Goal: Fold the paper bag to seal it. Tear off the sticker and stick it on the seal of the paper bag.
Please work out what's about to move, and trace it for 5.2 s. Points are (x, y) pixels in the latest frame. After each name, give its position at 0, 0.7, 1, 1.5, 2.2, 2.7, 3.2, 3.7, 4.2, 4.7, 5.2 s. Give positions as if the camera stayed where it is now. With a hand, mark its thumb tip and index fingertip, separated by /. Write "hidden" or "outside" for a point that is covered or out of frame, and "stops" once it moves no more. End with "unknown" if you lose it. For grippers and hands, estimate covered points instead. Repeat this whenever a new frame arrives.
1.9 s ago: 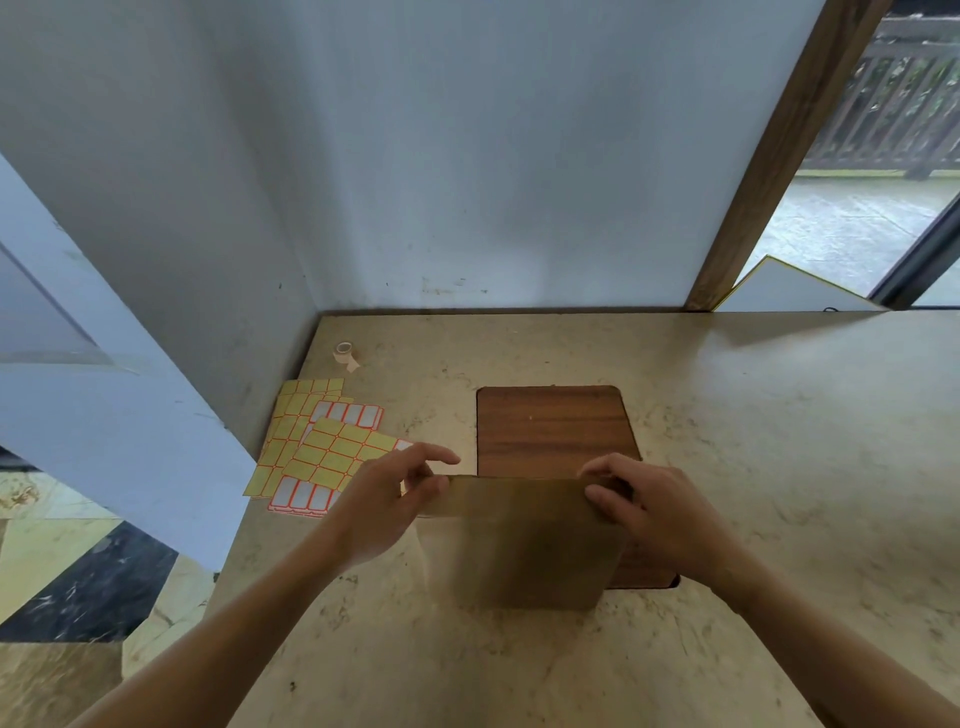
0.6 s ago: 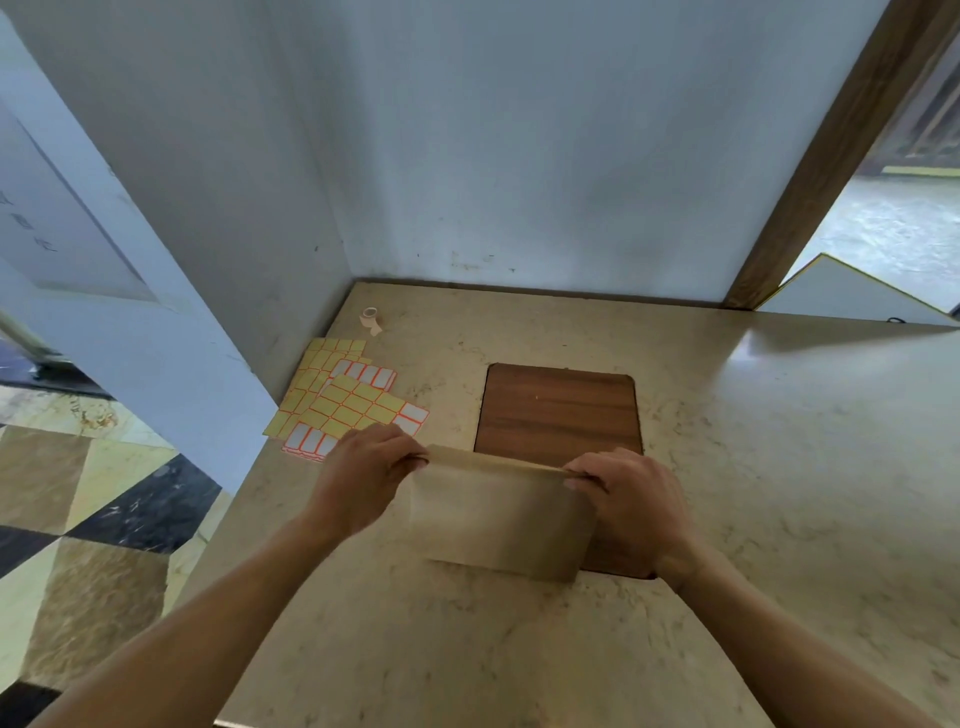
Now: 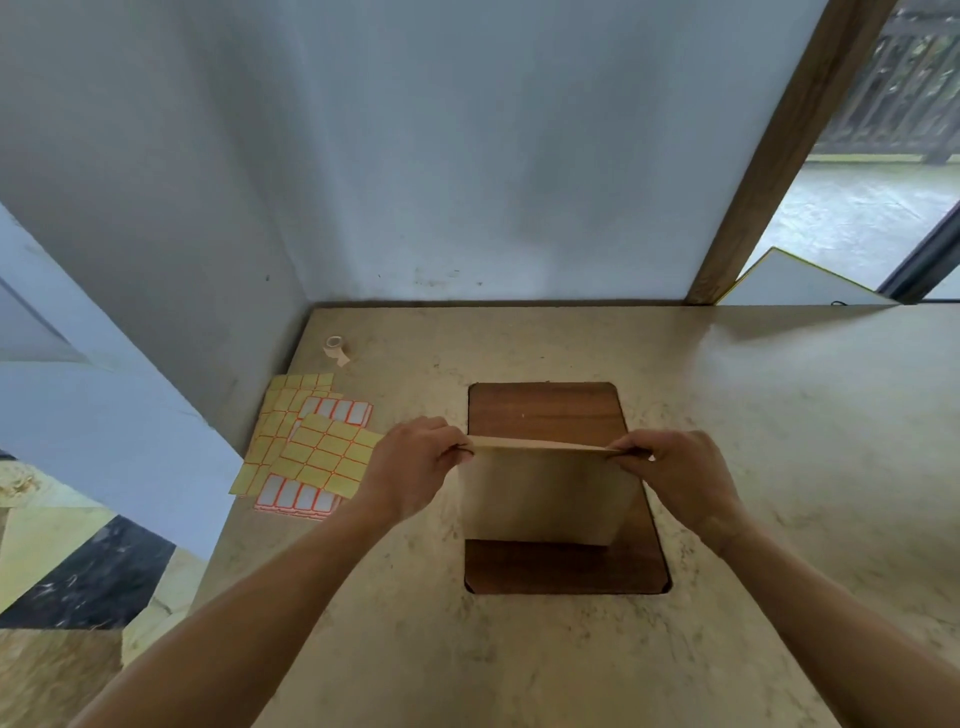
brown paper bag: (543, 489) (538, 488) (567, 467) stops
yellow sticker sheet, nearly used up: (333, 455) (333, 455) (333, 455) (341, 460) (342, 461) (335, 449) (313, 465) (339, 467) (346, 473) (357, 474) (354, 476)
white red-bordered sticker: (389, 462) (389, 462) (389, 462) (388, 460) (387, 461) (370, 424) (330, 420) (336, 430) hidden hidden hidden
left hand: (468, 444)/(467, 443) (424, 435)/(424, 431) (357, 442)/(358, 441) (375, 464)/(383, 428) (374, 469)/(379, 433) (340, 404)/(350, 397) (294, 422)/(308, 415) (347, 442)/(346, 433) (345, 441)/(348, 437) (348, 443)/(348, 443) (340, 444)/(342, 443)
right hand: (614, 456)/(605, 451) (490, 438)/(489, 427) (383, 424)/(383, 418) (383, 458)/(404, 432) (380, 461)/(399, 436) (372, 441)/(382, 426) (353, 421)/(344, 419) (352, 444)/(349, 440) (352, 445)/(346, 438) (353, 446)/(340, 441) (350, 447)/(335, 443)

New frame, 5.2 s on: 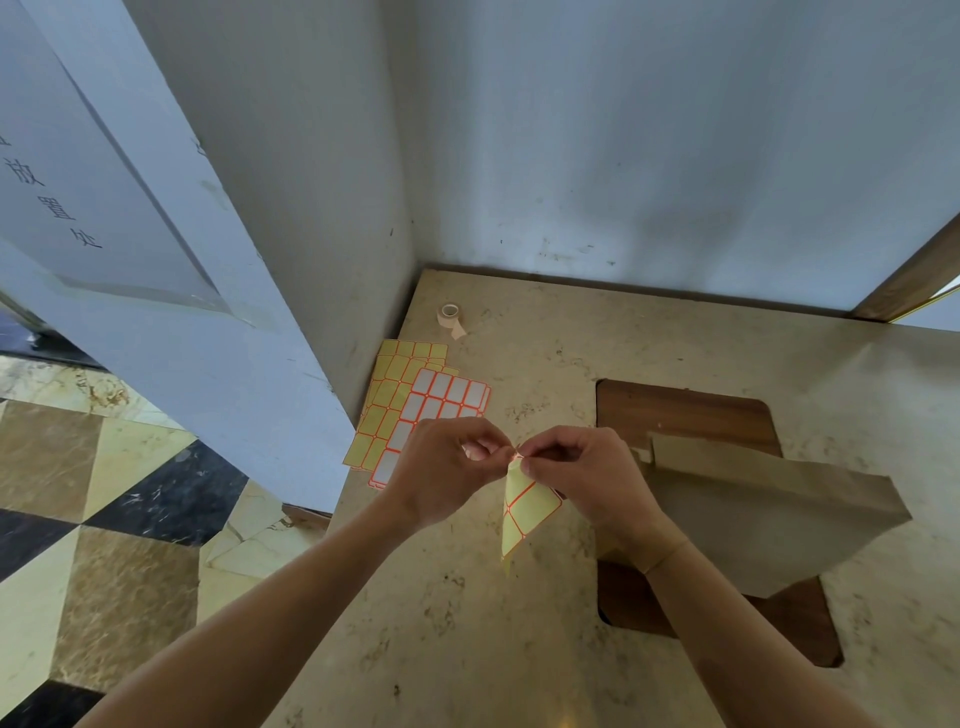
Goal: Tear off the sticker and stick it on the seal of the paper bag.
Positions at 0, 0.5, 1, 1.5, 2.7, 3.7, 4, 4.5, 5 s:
brown paper bag: (758, 512) (758, 512) (758, 512) (758, 512) (758, 512) (710, 524) (724, 541) stops
yellow sticker sheet, nearly used up: (526, 494) (517, 485) (499, 454) (485, 432) (474, 429) stops
white red-bordered sticker: hidden (496, 432) (466, 410) (427, 399) (510, 399) (736, 433) (785, 510) (773, 533) (768, 534)
left hand: (511, 452)/(515, 452) (488, 427)/(492, 434) (445, 406)/(461, 406) (404, 398)/(420, 397) (502, 390)/(503, 393) (732, 425)/(728, 423) (755, 512)/(777, 500) (741, 533)/(762, 527) (740, 530)/(743, 530)
right hand: (527, 460)/(516, 456) (531, 443)/(510, 434) (530, 424)/(512, 414) (506, 401)/(493, 386) (622, 481)/(600, 467) (783, 545)/(765, 520) (800, 567)/(786, 556) (810, 564)/(803, 568) (809, 562)/(797, 562)

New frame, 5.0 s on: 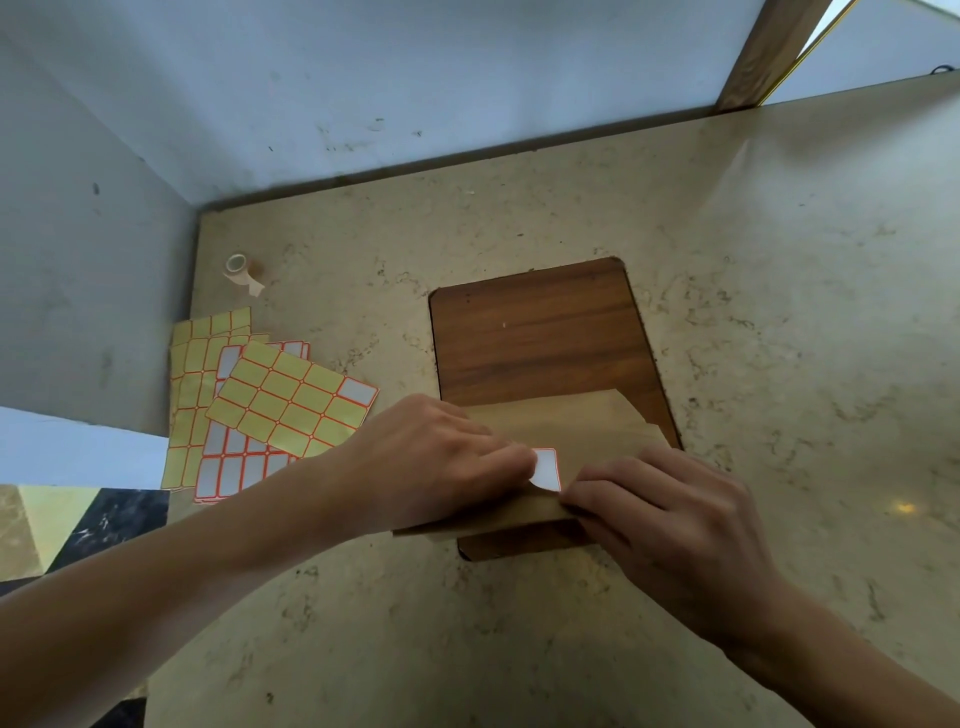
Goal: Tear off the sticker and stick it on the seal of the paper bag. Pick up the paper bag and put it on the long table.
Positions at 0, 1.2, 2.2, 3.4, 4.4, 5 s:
brown paper bag: (540, 468) (535, 460) (534, 465) (538, 468) outside hidden
left hand: (508, 477)/(522, 469) (530, 521)/(554, 449) (498, 488)/(541, 464) (396, 432)/(403, 426) unknown
right hand: (576, 499)/(573, 495) (575, 482)/(552, 463) (570, 486)/(555, 474) (667, 413)/(664, 400) outside unknown

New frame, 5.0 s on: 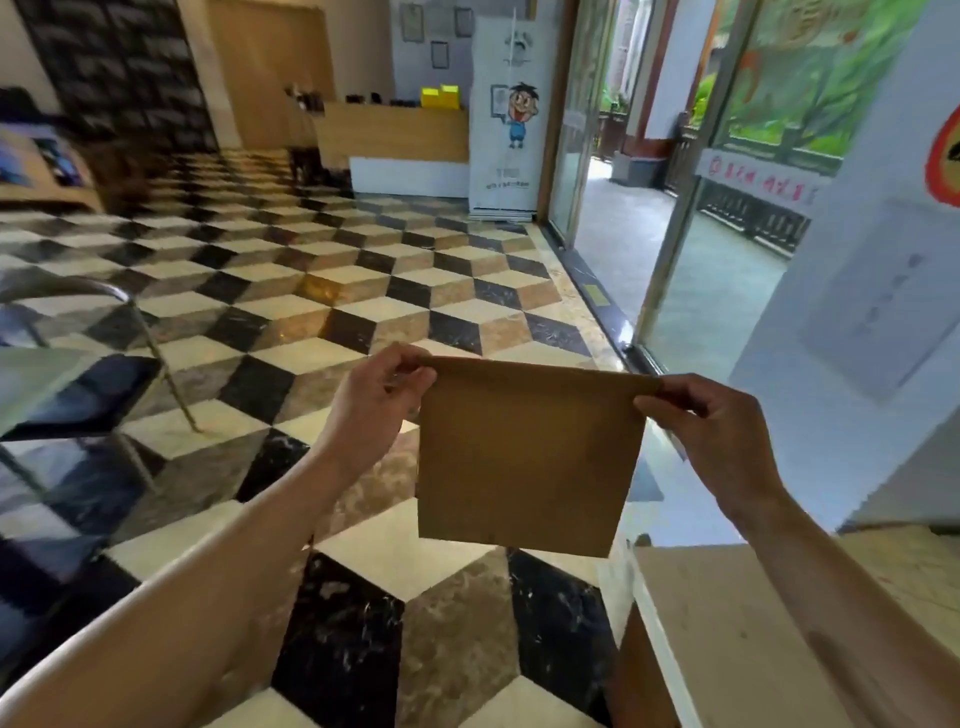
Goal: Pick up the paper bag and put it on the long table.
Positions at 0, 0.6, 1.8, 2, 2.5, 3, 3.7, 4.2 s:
brown paper bag: (530, 455) (191, 419) outside outside outside outside outside outside
left hand: (429, 366)/(438, 358) (26, 375)/(34, 366) outside outside outside outside outside outside
right hand: (641, 397)/(641, 383) (279, 325)/(272, 313) (9, 278)/outside outside outside outside outside outside

